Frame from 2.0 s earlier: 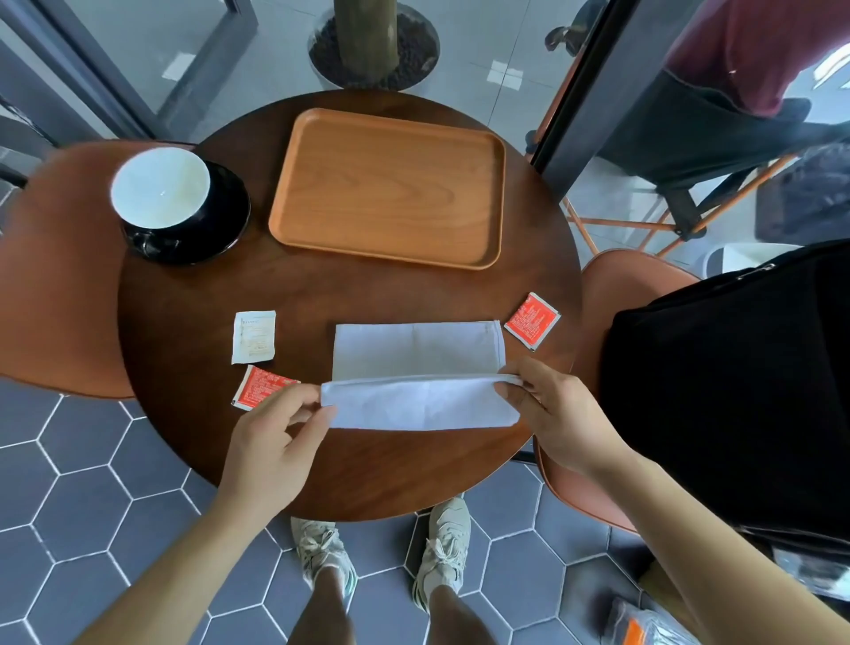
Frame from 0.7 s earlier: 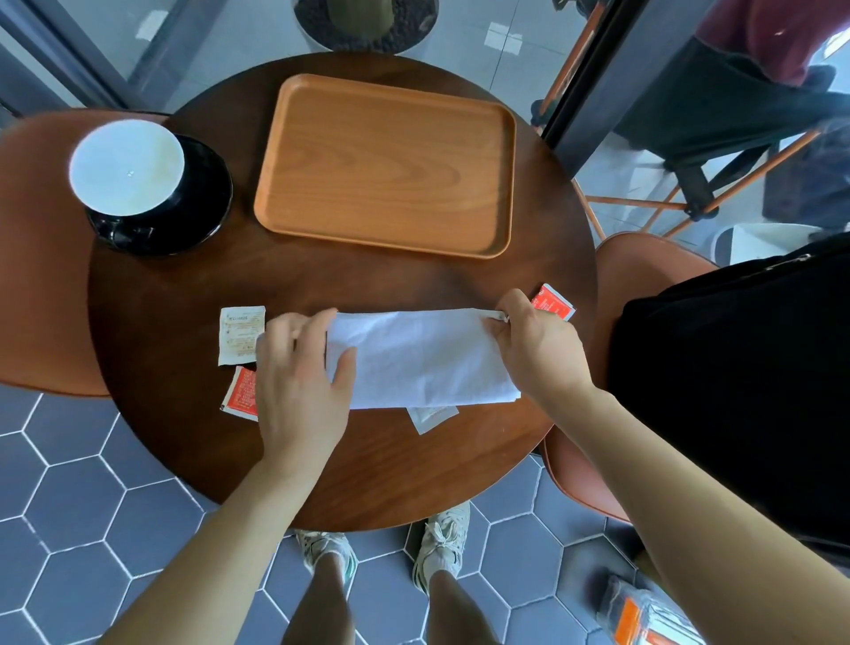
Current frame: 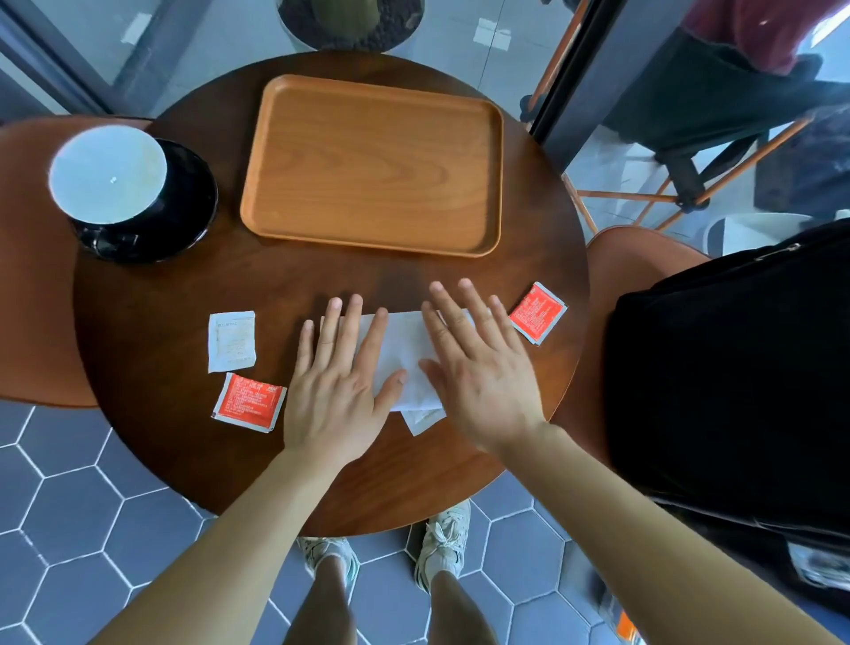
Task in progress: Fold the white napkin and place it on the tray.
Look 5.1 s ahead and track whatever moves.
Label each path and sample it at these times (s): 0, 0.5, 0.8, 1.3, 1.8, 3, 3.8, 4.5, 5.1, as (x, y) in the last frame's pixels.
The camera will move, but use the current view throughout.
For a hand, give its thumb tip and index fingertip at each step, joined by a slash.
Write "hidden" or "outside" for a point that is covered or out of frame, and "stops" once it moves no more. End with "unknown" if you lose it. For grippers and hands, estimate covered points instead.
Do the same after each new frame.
white cloth napkin: (409, 359) (416, 360) (413, 359) (411, 360) (403, 361) (396, 360) (356, 332) (410, 305) (457, 322)
left hand: (398, 367)/(374, 310) (396, 368)/(374, 310) (399, 367)/(375, 310) (396, 367)/(374, 310) (350, 385)/(314, 347) (330, 370)/(331, 379) (302, 341)/(303, 347) (430, 350)/(433, 336) (454, 331)/(437, 288)
right hand: (428, 354)/(435, 305) (433, 368)/(460, 312) (426, 366)/(449, 305) (421, 364)/(441, 306) (424, 361)/(439, 304) (394, 326)/(394, 281) (349, 291)/(351, 256) (406, 284)/(436, 295) (470, 301)/(484, 305)

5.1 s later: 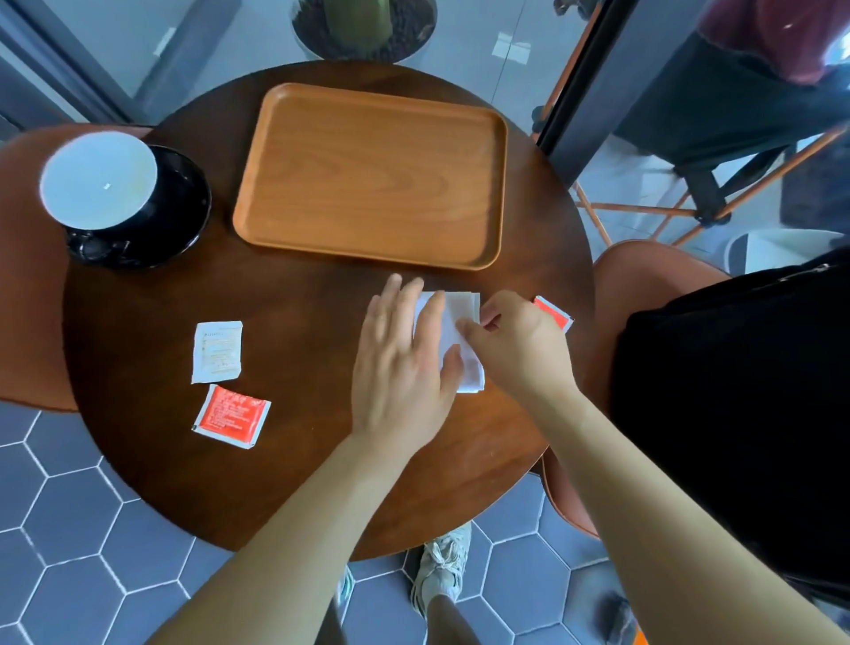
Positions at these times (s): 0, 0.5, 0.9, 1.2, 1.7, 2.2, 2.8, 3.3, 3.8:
white cloth napkin: (452, 338) (453, 336) (456, 339) (433, 341) (437, 336) (412, 292) (374, 235) (316, 168) (313, 162)
left hand: (447, 347)/(431, 302) (466, 346)/(438, 289) (474, 346)/(438, 286) (428, 359)/(368, 316) (402, 335)/(402, 336) (379, 301)/(361, 269) (346, 268)/(327, 229) (294, 196)/(290, 167) (304, 212)/(298, 187)
right hand: (466, 316)/(482, 321) (478, 324)/(473, 295) (477, 321)/(473, 305) (479, 308)/(475, 300) (476, 304)/(472, 290) (455, 282)/(460, 283) (418, 262)/(442, 237) (360, 201)/(380, 179) (360, 217)/(368, 179)

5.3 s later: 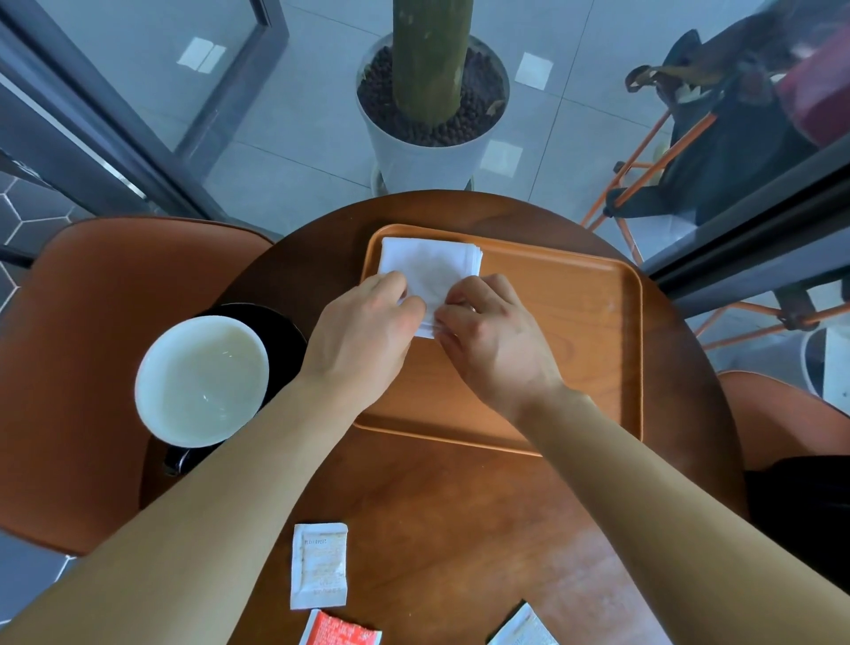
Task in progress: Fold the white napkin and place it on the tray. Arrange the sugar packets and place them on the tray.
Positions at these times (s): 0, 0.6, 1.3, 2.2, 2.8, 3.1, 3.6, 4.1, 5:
white and brown sugar packet: (319, 565) (319, 565) (319, 565) (336, 569) (347, 571) (440, 568) (450, 577) (451, 579) (460, 619)
white and brown sugar packet: (523, 630) (523, 630) (523, 630) (523, 630) (523, 630) (521, 643) (483, 564) (481, 570) (482, 561)
red sugar packet: (340, 632) (340, 632) (340, 632) (340, 632) (371, 637) (460, 626) (453, 614) (447, 609) (461, 612)
red sugar packet: (695, 527) (695, 527) (695, 527) (695, 527) (699, 532) (600, 530) (533, 513) (494, 534) (499, 553)
left hand: (404, 318)/(405, 311) (397, 323)/(402, 308) (418, 331)/(414, 305) (391, 503)/(391, 454) (379, 618)/(343, 523) (474, 607)/(430, 510) outside/(434, 539) (457, 640)/(430, 549) (449, 554)/(423, 508)
right hand: (453, 324)/(453, 331) (447, 317)/(449, 325) (442, 316)/(444, 316) (489, 464)/(485, 416) (602, 590)/(651, 507) (526, 624)/(559, 517) (490, 624)/(518, 537) (504, 617)/(509, 550) (481, 623)/(519, 582)

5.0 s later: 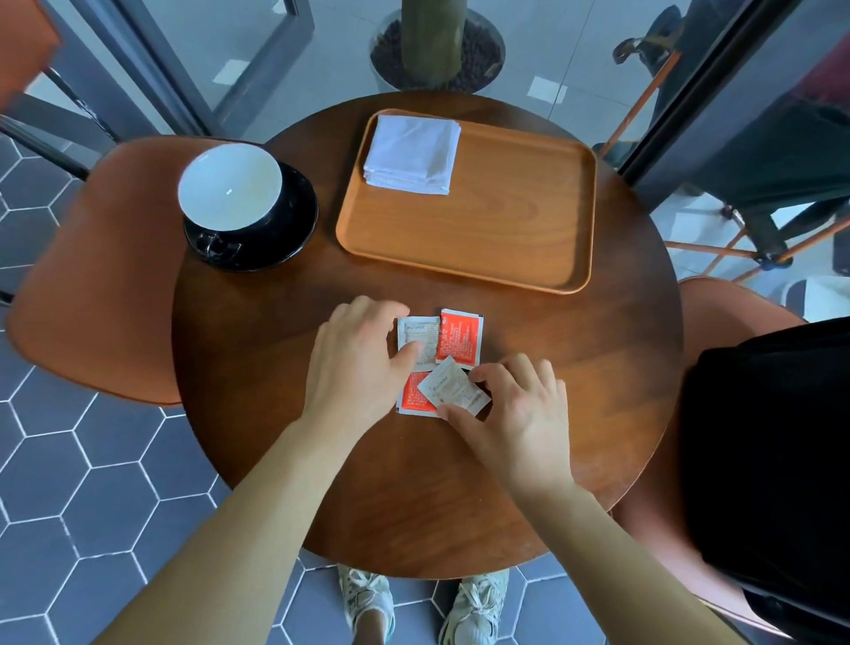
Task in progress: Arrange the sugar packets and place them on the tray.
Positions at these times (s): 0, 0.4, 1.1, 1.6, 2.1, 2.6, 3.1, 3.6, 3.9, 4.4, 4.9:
white and brown sugar packet: (418, 340) (422, 341) (386, 341) (371, 357) (353, 367) (353, 367) hidden hidden hidden hidden hidden
white and brown sugar packet: (453, 388) (500, 390) (529, 404) (526, 401) (435, 348) (372, 350) (373, 350) (394, 301) (395, 242) (379, 214) (376, 224)
left hand: (419, 342)/(400, 309) (423, 339)/(409, 294) (367, 349)/(365, 343) (370, 375)/(345, 335) (336, 365)/(325, 331) (327, 364)/(330, 344) (342, 364)/(337, 348) (332, 334)/(329, 312) (353, 317)/(332, 284) stops
right hand: (445, 406)/(479, 381) (495, 405)/(506, 380) (533, 415)/(551, 371) (531, 407)/(534, 390) (444, 346)/(442, 301) (400, 333)/(400, 312) (380, 333)/(392, 350) (403, 293)/(406, 308) (408, 238)/(408, 246) (389, 203)/(394, 207) (398, 215)/(394, 216)

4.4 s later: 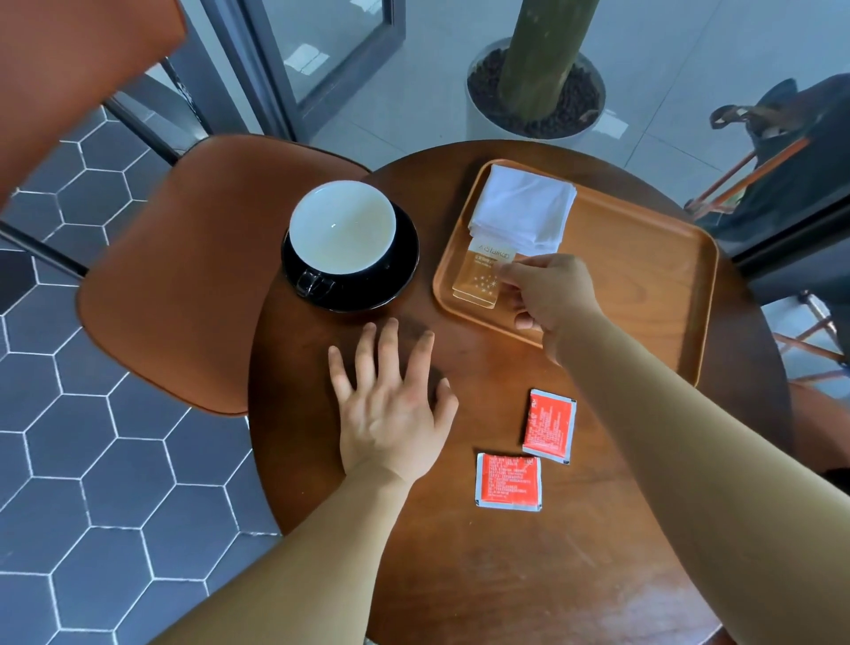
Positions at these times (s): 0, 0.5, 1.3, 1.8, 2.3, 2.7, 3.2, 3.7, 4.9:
red sugar packet: (509, 481) (509, 481) (509, 481) (514, 478) (517, 455) (498, 447) (503, 441) (501, 440) (490, 436)
red sugar packet: (550, 426) (550, 426) (550, 426) (552, 429) (592, 437) (583, 444) (588, 454) (584, 455) (523, 438)
left hand: (439, 379)/(419, 336) (439, 381)/(419, 336) (439, 378)/(418, 336) (534, 502)/(506, 431) (506, 462)/(508, 447) (503, 476)/(462, 424) (485, 457)/(480, 415) (489, 461)/(479, 405) (476, 451)/(458, 412)
right hand: (496, 266)/(501, 270) (503, 279)/(500, 280) (557, 325)/(551, 324) (560, 444)/(554, 399) (603, 448)/(600, 438) (596, 465)/(612, 429) (592, 463)/(594, 408) (584, 454)/(586, 435) (540, 430)/(555, 402)

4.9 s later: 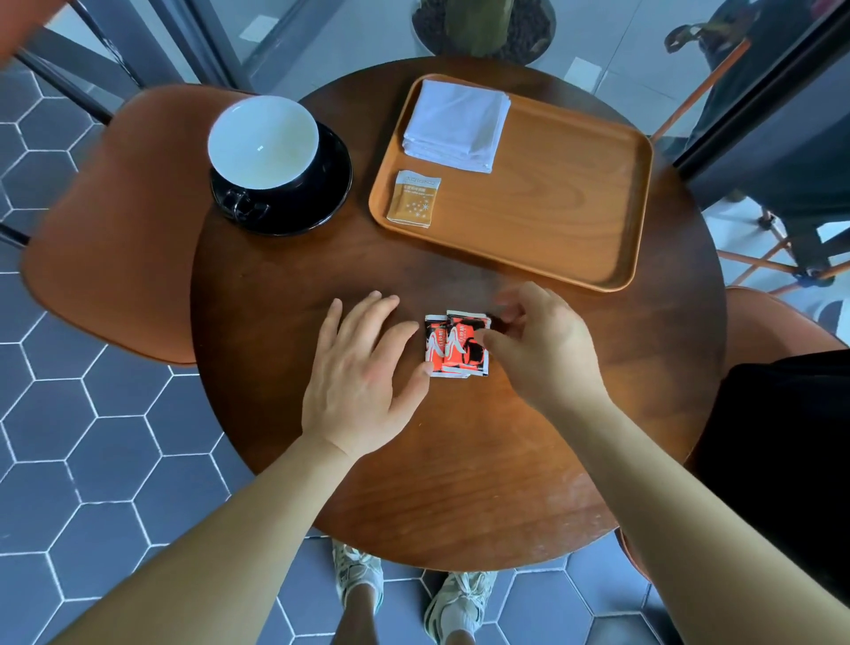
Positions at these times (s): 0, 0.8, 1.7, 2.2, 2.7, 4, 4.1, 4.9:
red sugar packet: (466, 342) (449, 343) (448, 349) (460, 342) (463, 331) (460, 206) (460, 206) (452, 211)
left hand: (421, 357)/(404, 326) (420, 365)/(408, 341) (418, 358)/(406, 341) (402, 353)/(392, 315) (391, 310)/(368, 270) (386, 312)/(368, 273) (387, 313)/(369, 272) (422, 234)/(414, 200)
right hand: (481, 331)/(495, 304) (456, 342)/(471, 323) (448, 342)/(461, 319) (474, 331)/(478, 320) (476, 321)/(482, 314) (481, 190)/(490, 184) (483, 191)/(492, 185) (459, 200)/(467, 188)

